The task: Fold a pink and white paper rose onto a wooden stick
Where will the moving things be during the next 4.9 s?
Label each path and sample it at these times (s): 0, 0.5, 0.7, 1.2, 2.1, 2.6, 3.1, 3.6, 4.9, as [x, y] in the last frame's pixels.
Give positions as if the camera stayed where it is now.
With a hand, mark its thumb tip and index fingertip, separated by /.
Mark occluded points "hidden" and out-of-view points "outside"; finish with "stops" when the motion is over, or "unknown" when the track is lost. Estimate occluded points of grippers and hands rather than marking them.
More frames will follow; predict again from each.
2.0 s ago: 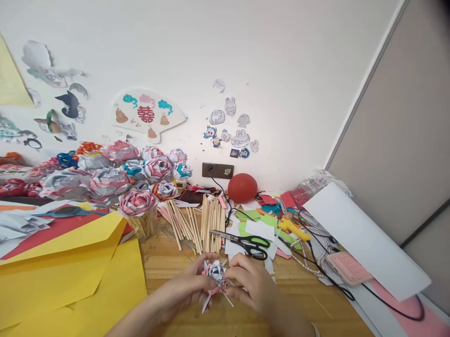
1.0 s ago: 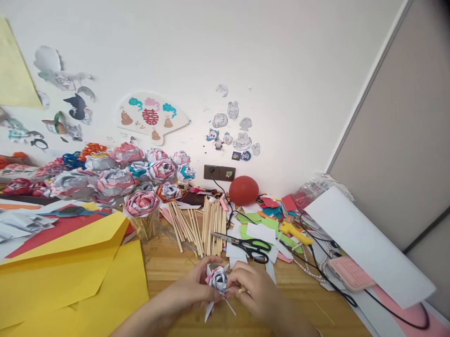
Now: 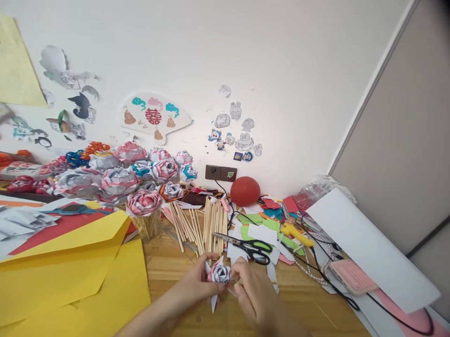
thin wooden stick: [233, 291] [254, 280] [253, 280] hidden hidden [261, 276] [246, 261] hidden hidden
left hand: [228, 287]/[220, 259] [228, 289]/[220, 260] [229, 288]/[220, 259] [228, 294]/[224, 264] [225, 293]/[221, 262] [226, 296]/[222, 258] [228, 292]/[221, 248] [226, 281]/[217, 247] [224, 285]/[220, 252]
right hand: [236, 285]/[231, 280] [233, 281]/[227, 287] [232, 284]/[226, 285] [232, 283]/[225, 288] [232, 286]/[227, 291] [232, 283]/[226, 281] [248, 264]/[242, 263] [244, 268]/[235, 270] [239, 266]/[233, 270]

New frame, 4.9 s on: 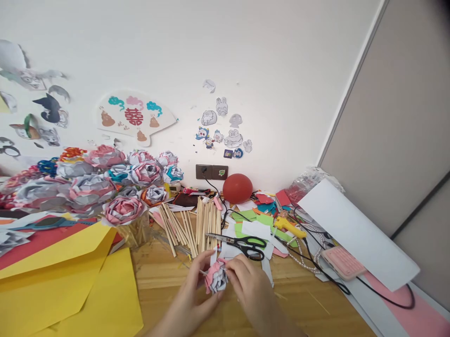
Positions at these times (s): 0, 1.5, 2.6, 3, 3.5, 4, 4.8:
pink and white paper rose: [217, 277] [216, 286] [217, 292] [219, 292] [219, 292] [218, 280] [217, 268]
left hand: [217, 288]/[212, 254] [216, 300]/[221, 262] [218, 308]/[222, 263] [218, 309]/[225, 265] [220, 311]/[224, 265] [223, 289]/[219, 260] [220, 278]/[206, 268]
right hand: [231, 267]/[226, 272] [231, 286]/[224, 288] [226, 290]/[220, 292] [228, 287]/[226, 292] [228, 286]/[226, 289] [231, 280]/[224, 283] [227, 279]/[219, 280]

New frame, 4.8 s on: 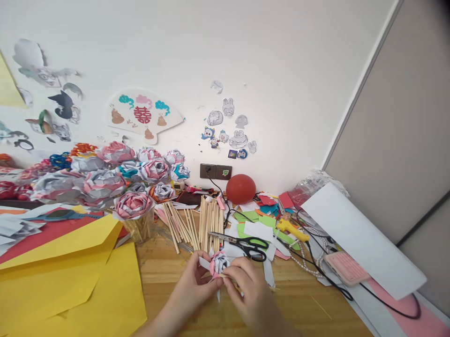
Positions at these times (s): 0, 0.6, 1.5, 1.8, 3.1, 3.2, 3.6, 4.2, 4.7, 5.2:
pink and white paper rose: [220, 266] [223, 265] [222, 263] [222, 264] [222, 268] [223, 268] [225, 268] [222, 266] [223, 280] [221, 281]
left hand: [224, 276]/[210, 265] [218, 264]/[212, 271] [213, 264]/[209, 268] [213, 262]/[208, 267] [212, 263]/[207, 267] [213, 266]/[209, 268] [214, 268]/[209, 271] [212, 262]/[209, 265] [218, 270]/[215, 278] [217, 268]/[213, 273]
right hand: [231, 277]/[222, 277] [239, 272]/[228, 269] [245, 271]/[234, 261] [247, 265]/[236, 258] [241, 273]/[231, 255] [242, 271]/[231, 255] [244, 267]/[236, 259] [244, 263]/[238, 257] [234, 269]/[230, 271] [233, 275]/[225, 275]

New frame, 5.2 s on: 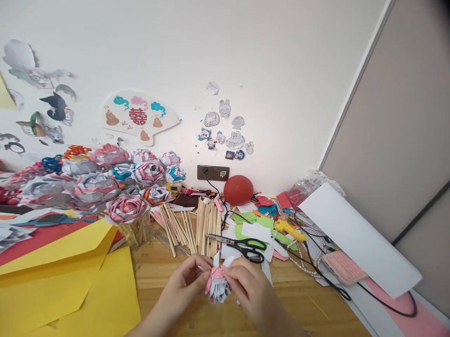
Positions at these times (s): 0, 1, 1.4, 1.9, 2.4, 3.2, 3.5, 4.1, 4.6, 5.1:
pink and white paper rose: [218, 285] [219, 285] [219, 285] [215, 298] [217, 297] [217, 303] [219, 293] [218, 262] [218, 262] [218, 257]
thin wooden stick: hidden hidden hidden hidden hidden hidden hidden [238, 291] [258, 286] hidden
left hand: [213, 271]/[210, 277] [215, 273]/[210, 277] [215, 272]/[211, 277] [218, 274]/[212, 278] [217, 275]/[212, 279] [219, 280]/[214, 286] [217, 275]/[212, 281] [214, 270]/[206, 278] [218, 276]/[208, 283] [210, 265]/[204, 272]
right hand: [230, 278]/[222, 278] [232, 277]/[223, 272] [234, 273]/[225, 265] [223, 287]/[211, 271] [227, 283]/[220, 284] [223, 285]/[217, 294] [231, 271]/[226, 270] [227, 277]/[219, 274] [225, 271]/[226, 275] [235, 274]/[225, 268]

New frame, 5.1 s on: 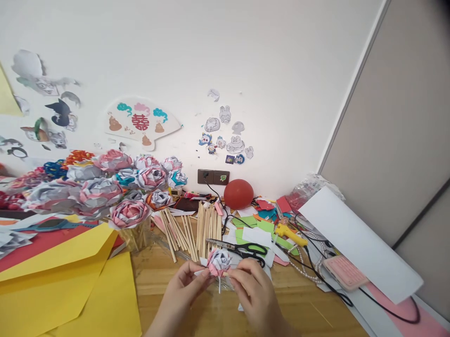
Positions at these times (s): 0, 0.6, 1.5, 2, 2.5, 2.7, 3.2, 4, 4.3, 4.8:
pink and white paper rose: [219, 262] [221, 264] [219, 262] [218, 265] [221, 270] [220, 268] [218, 271] [220, 272] [221, 272] [220, 277]
thin wooden stick: hidden hidden hidden [230, 275] [240, 279] [244, 281] [255, 285] [238, 274] [239, 273] hidden
left hand: [211, 270]/[206, 277] [214, 274]/[207, 281] [212, 270]/[205, 277] [208, 268]/[203, 273] [213, 272]/[206, 279] [212, 271]/[206, 276] [210, 266]/[209, 269] [216, 279]/[207, 264] [217, 282]/[209, 266] [218, 284]/[209, 257]
right hand: [236, 279]/[227, 272] [235, 278]/[226, 274] [237, 277]/[228, 269] [234, 280]/[225, 274] [230, 279]/[227, 281] [233, 284]/[221, 278] [222, 287]/[223, 292] [237, 274]/[228, 270] [239, 273]/[231, 270] [236, 273]/[226, 272]

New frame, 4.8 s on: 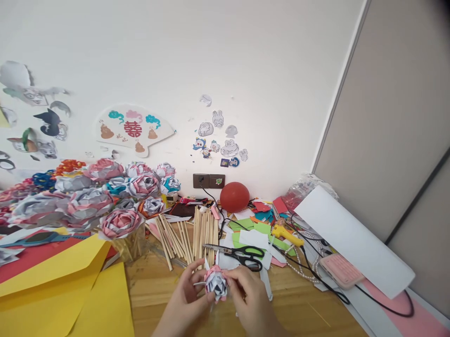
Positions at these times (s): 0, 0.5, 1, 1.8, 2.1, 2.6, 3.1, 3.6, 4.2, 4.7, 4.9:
pink and white paper rose: [216, 284] [214, 288] [214, 288] [214, 287] [214, 287] [214, 292] [212, 279] [207, 286] [209, 290] stops
thin wooden stick: hidden hidden hidden hidden hidden hidden hidden [235, 288] [241, 280] [243, 276] [242, 276]
left hand: [214, 291]/[205, 263] [216, 290]/[206, 265] [215, 291]/[206, 264] [213, 294]/[204, 264] [212, 296]/[210, 263] [213, 303]/[218, 285] [202, 287]/[201, 251] [215, 300]/[211, 268] [217, 303]/[216, 271] stops
right hand: [232, 278]/[222, 278] [226, 280]/[221, 286] [228, 282]/[225, 287] [229, 284]/[223, 288] [227, 283]/[222, 283] [224, 286]/[219, 282] [222, 283]/[217, 271] [216, 299]/[214, 272] [224, 284]/[220, 269] [225, 277]/[226, 274] [225, 276]/[228, 277]

